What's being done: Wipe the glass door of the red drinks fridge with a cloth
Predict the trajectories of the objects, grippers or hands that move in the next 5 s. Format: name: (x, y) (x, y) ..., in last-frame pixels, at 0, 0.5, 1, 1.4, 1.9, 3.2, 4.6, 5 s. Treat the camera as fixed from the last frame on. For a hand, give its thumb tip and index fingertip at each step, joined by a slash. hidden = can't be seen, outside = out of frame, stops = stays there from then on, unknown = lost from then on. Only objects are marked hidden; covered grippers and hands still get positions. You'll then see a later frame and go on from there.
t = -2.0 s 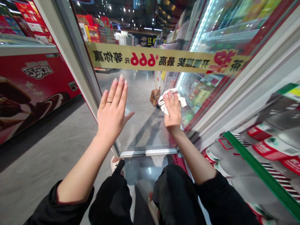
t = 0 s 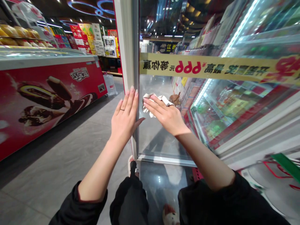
white cloth: (156, 105) (155, 108) (156, 107) (157, 114) (153, 117) (150, 117) (157, 119) (160, 119)
glass fridge door with yellow banner: (183, 83) (180, 84) (180, 83) (179, 85) (175, 84) stops
left hand: (140, 115)/(137, 91) (132, 122)/(133, 101) (129, 121)/(133, 99) (128, 124)/(134, 101) (130, 123)/(134, 101) (131, 127)/(133, 110) (132, 128)/(133, 111) (136, 126)/(133, 110)
right hand: (157, 109)/(141, 102) (158, 113)/(140, 104) (157, 114)/(143, 103) (158, 119)/(143, 109) (154, 122)/(141, 113) (151, 124)/(139, 113) (156, 126)/(143, 116) (161, 124)/(147, 115)

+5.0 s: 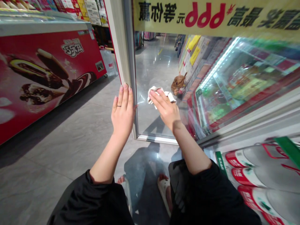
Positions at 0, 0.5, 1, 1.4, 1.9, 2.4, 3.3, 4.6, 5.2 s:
white cloth: (160, 97) (170, 93) (171, 93) (169, 90) (184, 86) (183, 85) (194, 88) (198, 98) (214, 98)
glass fridge door with yellow banner: (184, 50) (188, 53) (191, 53) (192, 52) (193, 51) (195, 50) (200, 51) (208, 51) (212, 49)
left hand: (134, 104)/(131, 86) (132, 102)/(131, 84) (133, 97)/(133, 81) (133, 96)/(135, 77) (135, 94)/(137, 74) (138, 95)/(138, 73) (139, 95)/(135, 74) (176, 97)/(184, 76) (177, 95)/(182, 77)
right hand: (161, 103)/(146, 92) (172, 100)/(158, 88) (174, 100)/(159, 87) (174, 97)/(158, 85) (185, 95)/(174, 78) (186, 95)/(172, 79) (195, 100)/(182, 83) (202, 104)/(186, 92) (210, 105)/(202, 90)

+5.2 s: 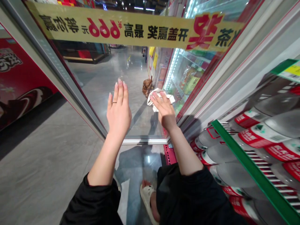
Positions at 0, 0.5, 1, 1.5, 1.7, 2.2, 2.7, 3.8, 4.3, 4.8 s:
white cloth: (160, 99) (166, 101) (170, 103) (171, 104) (182, 104) (192, 101) (181, 109) (166, 109) (155, 110) (149, 111)
glass fridge door with yellow banner: (140, 58) (141, 57) (143, 57) (142, 58) (143, 57) (141, 56) (138, 55) (134, 55) (132, 55) (129, 55)
right hand: (160, 106)/(148, 94) (168, 109)/(154, 97) (169, 113)/(159, 97) (170, 113)/(163, 98) (175, 110)/(177, 93) (182, 108)/(194, 91) (174, 115)/(177, 100) (164, 116)/(156, 106) (154, 117)/(144, 109) (150, 115)/(137, 108)

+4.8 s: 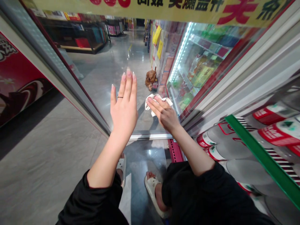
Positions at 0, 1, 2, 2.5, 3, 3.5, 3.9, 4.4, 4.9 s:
white cloth: (157, 104) (142, 105) (110, 110) (106, 114) (108, 116) (113, 119) (115, 114) (119, 110) (125, 108)
glass fridge door with yellow banner: (141, 35) (137, 43) (116, 37) (116, 37) (114, 36) (114, 36) (113, 37) (119, 38) (125, 38)
left hand: (130, 99)/(136, 74) (83, 104)/(80, 79) (68, 123)/(68, 100) (74, 124)/(77, 102) (77, 122)/(76, 102) (80, 122)/(73, 101) (81, 122)/(71, 100) (80, 121)/(71, 99) (84, 116)/(77, 93)
right hand: (158, 109)/(145, 101) (143, 111)/(129, 104) (118, 115)/(94, 108) (112, 120)/(90, 115) (109, 123)/(97, 118) (114, 125)/(103, 122) (122, 119)/(101, 112) (127, 116)/(106, 107) (132, 113)/(110, 103)

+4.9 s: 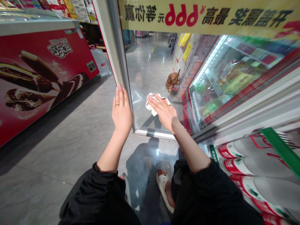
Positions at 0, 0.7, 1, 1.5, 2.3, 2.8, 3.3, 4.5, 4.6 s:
white cloth: (157, 104) (160, 105) (166, 103) (170, 102) (174, 109) (183, 109) (190, 108) (188, 110) (191, 112)
glass fridge door with yellow banner: (174, 46) (175, 46) (174, 44) (179, 44) (180, 44) (182, 44) (182, 44) (191, 45) (190, 46)
left hand: (126, 105)/(125, 87) (125, 104)/(125, 88) (126, 101)/(126, 84) (137, 102)/(140, 83) (149, 100)/(150, 84) (149, 101)/(150, 84) (148, 101)/(150, 84) (170, 106)/(177, 91) (170, 105)/(177, 90)
right hand: (161, 109)/(146, 98) (165, 108)/(149, 102) (170, 106)/(156, 99) (174, 107)/(159, 97) (179, 112)/(165, 104) (184, 111)/(173, 104) (189, 110)/(179, 103) (192, 114)/(180, 105) (194, 115)/(182, 107)

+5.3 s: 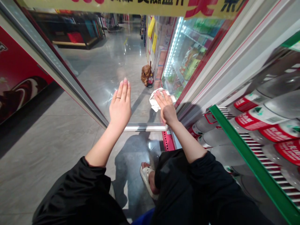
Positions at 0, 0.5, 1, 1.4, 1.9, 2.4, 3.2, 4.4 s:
white cloth: (161, 99) (168, 98) (177, 96) (178, 99) (171, 106) (169, 108) (164, 110) (158, 105)
glass fridge door with yellow banner: (130, 31) (133, 31) (136, 32) (137, 31) (136, 31) (136, 32) (133, 32) (129, 32)
right hand: (162, 104)/(152, 93) (168, 105)/(160, 91) (173, 103)/(175, 86) (175, 105)/(179, 89) (168, 111)/(176, 95) (167, 110)/(178, 97) (161, 114)/(173, 101) (156, 116)/(163, 98)

